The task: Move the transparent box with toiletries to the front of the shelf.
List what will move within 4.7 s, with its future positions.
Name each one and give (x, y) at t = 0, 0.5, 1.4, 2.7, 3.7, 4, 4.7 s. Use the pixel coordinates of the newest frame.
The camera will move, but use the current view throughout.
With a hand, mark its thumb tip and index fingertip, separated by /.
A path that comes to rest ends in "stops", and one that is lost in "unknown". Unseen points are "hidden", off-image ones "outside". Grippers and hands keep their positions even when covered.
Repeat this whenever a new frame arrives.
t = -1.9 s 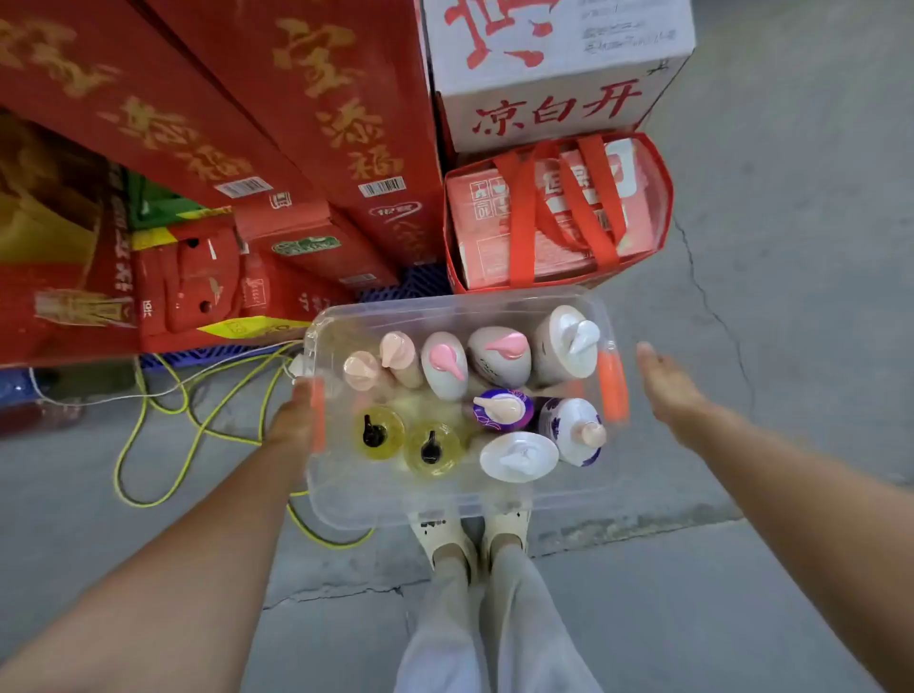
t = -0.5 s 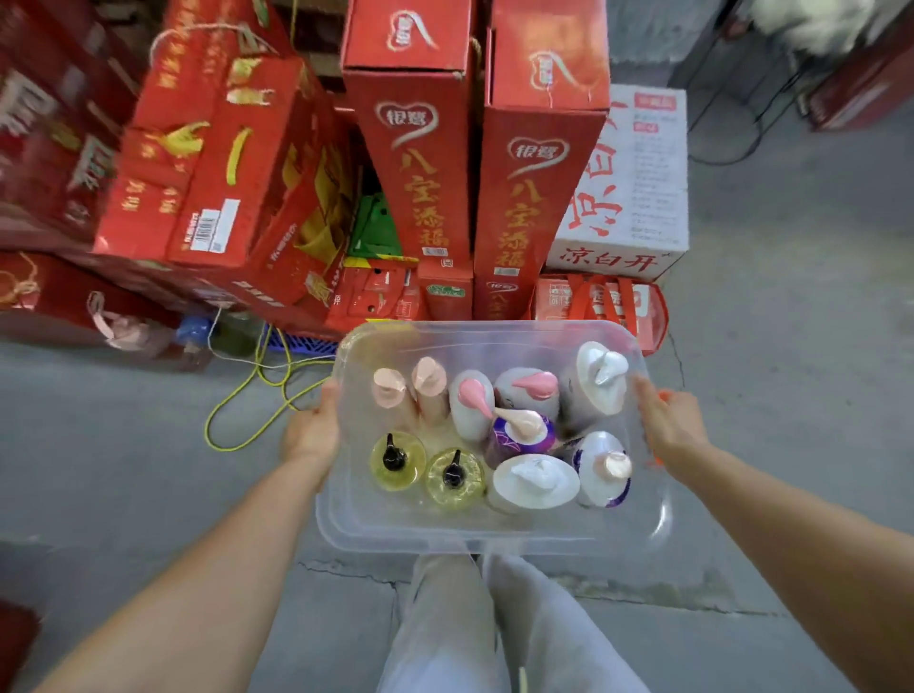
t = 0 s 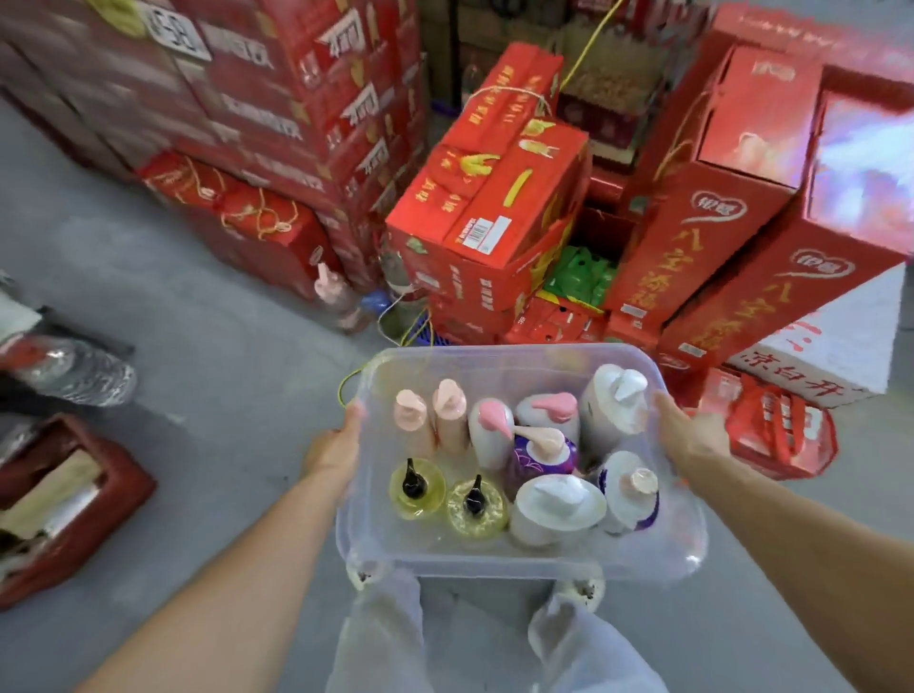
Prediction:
transparent box of assorted toiletries: (517, 460) (196, 392) outside outside outside outside outside
left hand: (357, 396)/(358, 433) (0, 361)/(38, 417) outside outside outside outside outside
right hand: (655, 388)/(659, 433) (320, 294)/(333, 329) (11, 35)/(68, 76) outside outside outside outside

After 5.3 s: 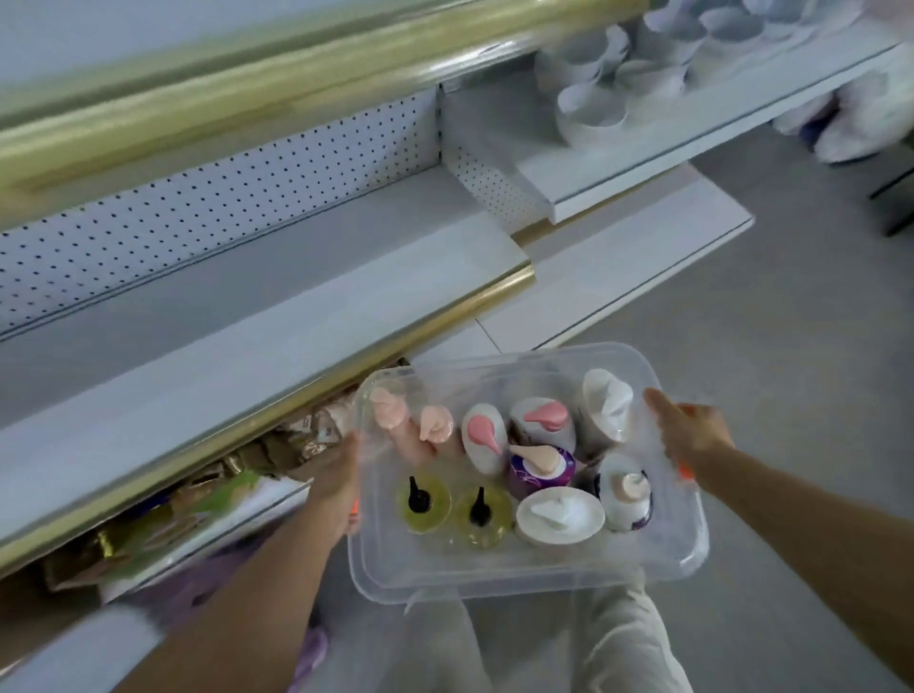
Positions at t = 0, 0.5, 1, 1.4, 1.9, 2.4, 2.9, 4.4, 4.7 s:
transparent box of assorted toiletries: (523, 473) (566, 379) (569, 369) (571, 373) (625, 377) (625, 377) hidden hidden hidden
left hand: (354, 432)/(359, 470) (425, 417)/(444, 455) (441, 420)/(465, 448) (490, 426)/(466, 449) (519, 436)/(479, 455) unknown
right hand: (648, 389)/(654, 430) (614, 289)/(629, 312) (604, 292)/(622, 309) (614, 309)/(619, 309) (609, 330)/(595, 327) outside unknown

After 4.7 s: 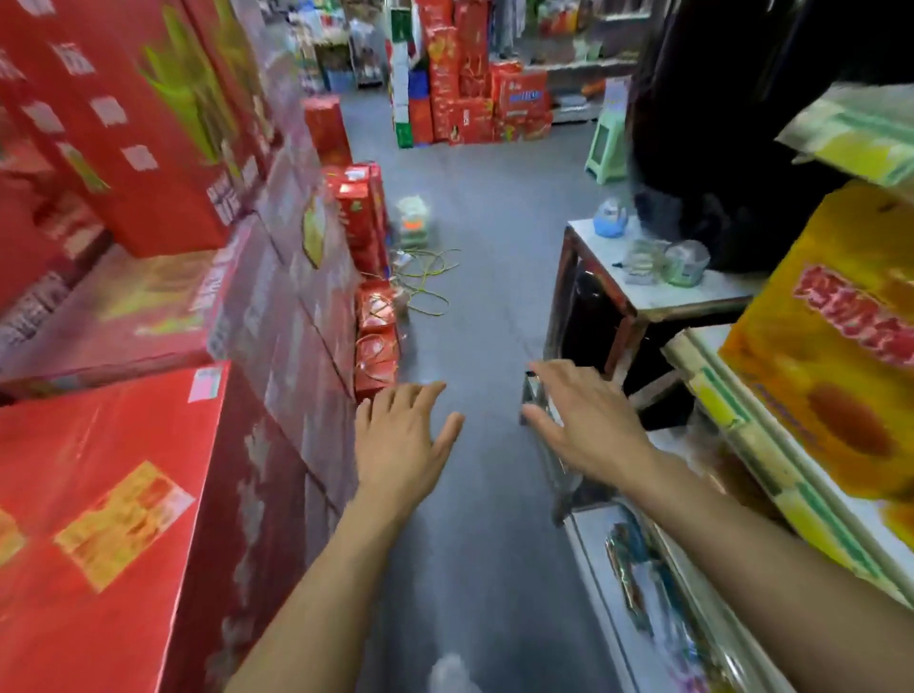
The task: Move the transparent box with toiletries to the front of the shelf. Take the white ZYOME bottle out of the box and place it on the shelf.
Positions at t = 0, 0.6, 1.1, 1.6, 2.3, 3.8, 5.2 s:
transparent box of white ZYOME bottles: (413, 223) (413, 223) (413, 223) (413, 223) (413, 223) (415, 222) (419, 170)
left hand: (456, 416)/(438, 394) (398, 200)/(387, 202) (428, 123)/(419, 126) (430, 96)/(421, 99) (433, 94)/(421, 99) (406, 222)/(411, 230) (411, 167)/(422, 169)
right hand: (525, 403)/(530, 358) (462, 207)/(467, 193) (468, 123)/(471, 117) (464, 100)/(464, 95) (457, 83)/(452, 80) (404, 194)/(407, 196) (402, 141)/(412, 143)

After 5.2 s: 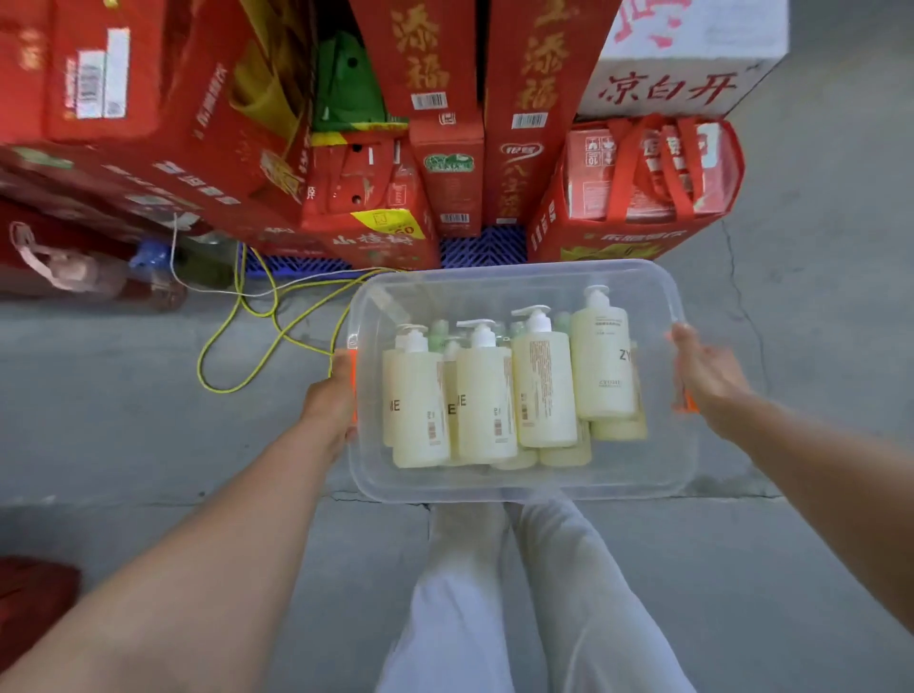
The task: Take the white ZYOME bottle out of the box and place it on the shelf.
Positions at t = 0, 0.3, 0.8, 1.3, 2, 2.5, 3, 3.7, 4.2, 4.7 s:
transparent box of white ZYOME bottles: (520, 381) (490, 410) (307, 486) outside outside outside outside outside outside outside
left hand: (346, 345)/(364, 391) (242, 376)/(279, 437) outside/(36, 664) outside outside outside outside outside outside outside
right hand: (678, 320)/(669, 369) (690, 302)/(698, 368) (439, 224)/(501, 288) outside outside outside outside outside outside outside

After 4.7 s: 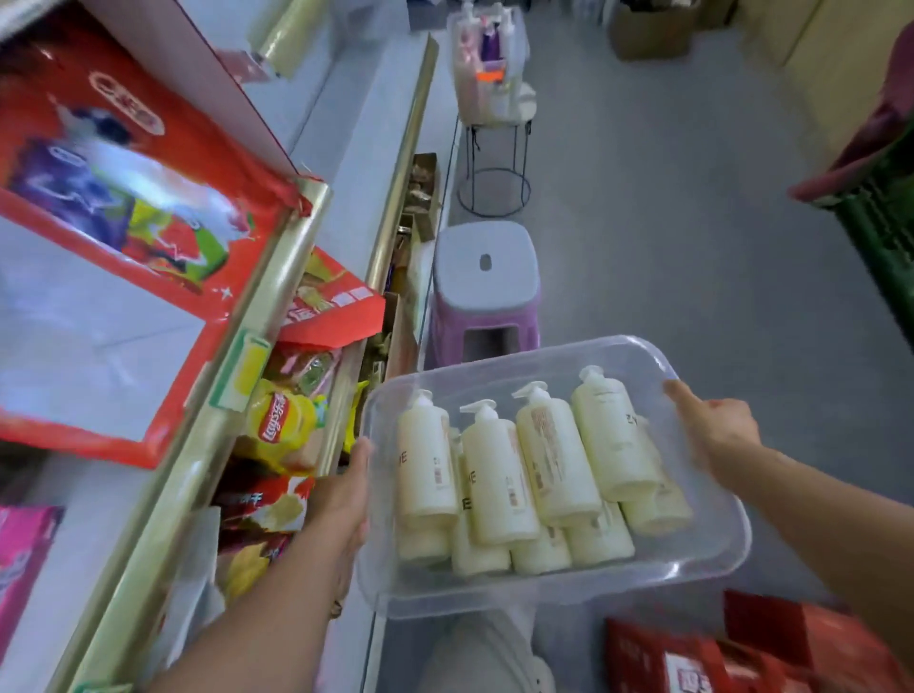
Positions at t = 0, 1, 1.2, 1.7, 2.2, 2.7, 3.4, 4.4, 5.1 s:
transparent box of white ZYOME bottles: (547, 477) (493, 275) (481, 251) (473, 247) (472, 234) stops
white ZYOME pump bottle: (497, 479) (497, 479) (497, 479) (497, 479) (497, 479) (497, 479) (469, 200) (526, 42) outside
white ZYOME pump bottle: (426, 462) (426, 462) (426, 462) (426, 462) (426, 462) (426, 462) (474, 224) (527, 84) outside
right hand: (665, 379)/(681, 429) (484, 151)/(508, 160) (462, 137)/(485, 148) (451, 146)/(468, 156) (457, 136)/(466, 145) (471, 185)/(454, 178) (481, 223)/(441, 185) (534, 39)/(502, 75) outside

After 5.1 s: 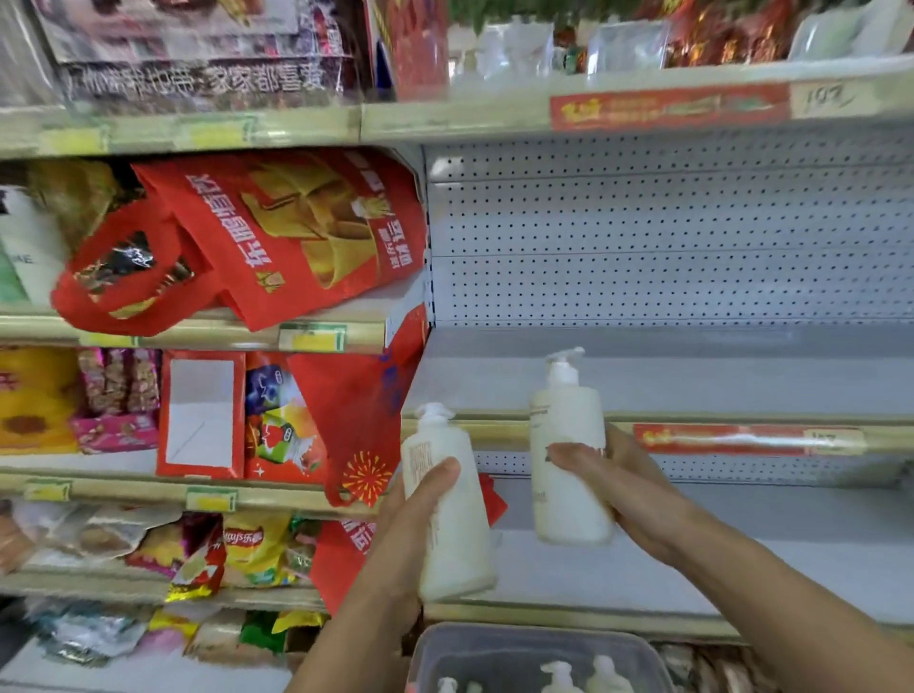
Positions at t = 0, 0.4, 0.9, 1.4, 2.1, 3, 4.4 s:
white ZYOME pump bottle: (568, 460) (515, 358) (488, 342) (481, 318) (474, 304) (474, 304) (474, 314)
white ZYOME pump bottle: (447, 507) (437, 444) (440, 399) (441, 386) (471, 390) (528, 343) (512, 320)
left hand: (471, 475)/(459, 469) (447, 404)/(444, 407) (450, 361)/(443, 358) (446, 349)/(449, 369) (464, 328)/(512, 360) (493, 327)/(492, 339) (483, 301)/(474, 283)
right hand: (551, 456)/(552, 432) (495, 355)/(517, 332) (467, 346)/(493, 321) (462, 327)/(488, 308) (476, 316)/(465, 327) (510, 309)/(531, 308) (503, 337)/(520, 322)

